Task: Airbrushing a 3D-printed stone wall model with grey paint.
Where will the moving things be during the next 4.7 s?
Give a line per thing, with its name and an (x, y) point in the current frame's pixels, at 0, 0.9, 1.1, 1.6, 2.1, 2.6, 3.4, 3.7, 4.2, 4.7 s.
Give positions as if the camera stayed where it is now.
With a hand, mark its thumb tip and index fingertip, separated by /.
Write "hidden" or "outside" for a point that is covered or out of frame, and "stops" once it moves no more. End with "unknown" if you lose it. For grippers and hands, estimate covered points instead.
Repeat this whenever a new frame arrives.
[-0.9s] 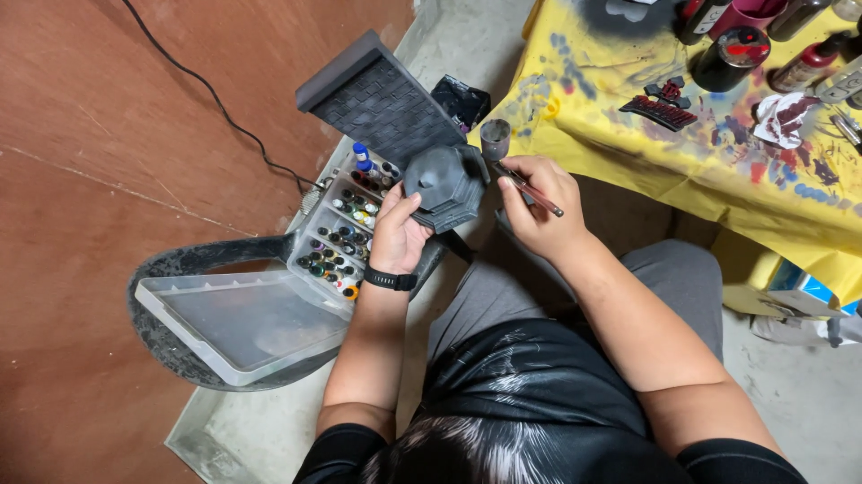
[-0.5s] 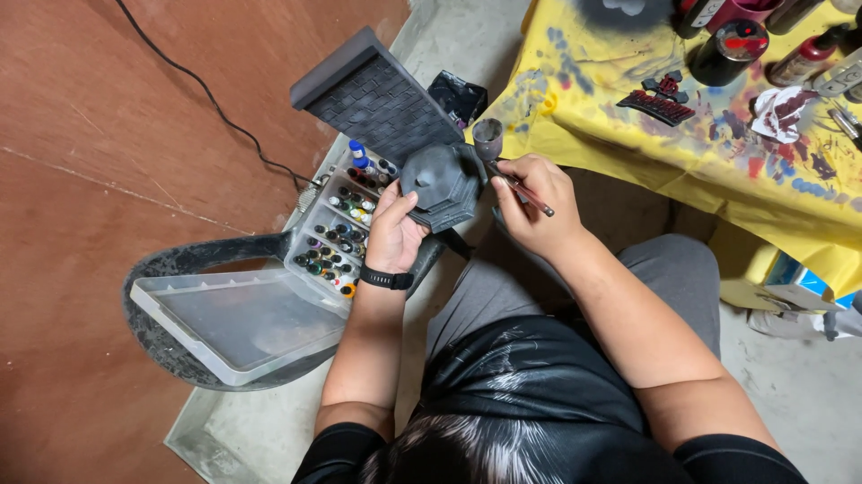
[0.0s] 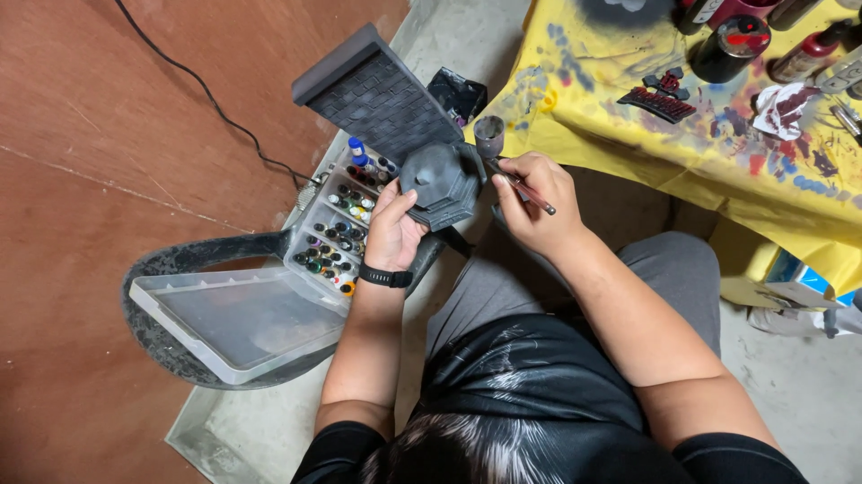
grey stone wall model with hexagonal base: (397, 124) (443, 121) (444, 117) (448, 116) (446, 115) (448, 121) (455, 114) (453, 115) (431, 125) (428, 132)
airbrush with red handle and paint cup: (506, 175) (460, 193) (445, 193) (446, 194) (464, 184) (482, 175) (470, 179) (475, 175) (491, 169) (495, 174)
left hand: (415, 192)/(414, 178) (434, 185)/(387, 170) (437, 184)/(391, 171) (439, 185)/(393, 172) (437, 186)/(394, 174) (437, 186)/(401, 177) (443, 188)/(408, 179) (443, 189)/(408, 180) (442, 188)/(429, 188) (458, 190)/(446, 189)
right hand: (497, 176)/(506, 167) (451, 195)/(452, 179) (437, 195)/(440, 183) (436, 195)/(441, 186) (457, 186)/(462, 175) (472, 178)/(476, 162) (460, 176)/(466, 167) (464, 175)/(471, 165) (482, 168)/(485, 153) (485, 171)/(488, 158)

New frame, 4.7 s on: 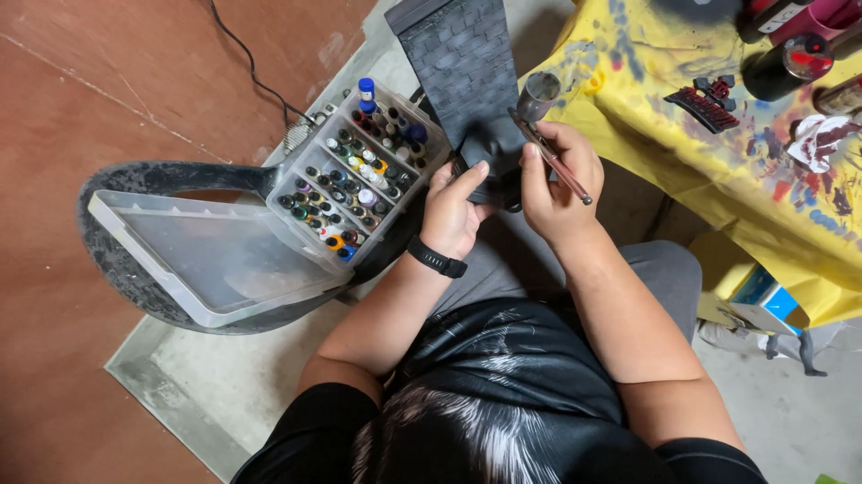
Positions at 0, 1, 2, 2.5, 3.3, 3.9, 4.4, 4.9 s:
grey stone wall model with hexagonal base: (467, 87) (476, 95) (478, 95) (478, 97) (468, 99) (478, 97) stops
airbrush with red handle and paint cup: (541, 148) (539, 153) (544, 151) (554, 146) (567, 146) stops
left hand: (488, 158)/(471, 154) (492, 163)/(477, 157) (492, 165)/(475, 159) (494, 164)/(472, 158) (478, 164)/(443, 158) (488, 167)/(450, 158) stops
right hand: (531, 143)/(539, 129) (528, 146)/(537, 136) (531, 145)/(542, 138) (542, 140)/(554, 130) (555, 138)/(564, 123) stops

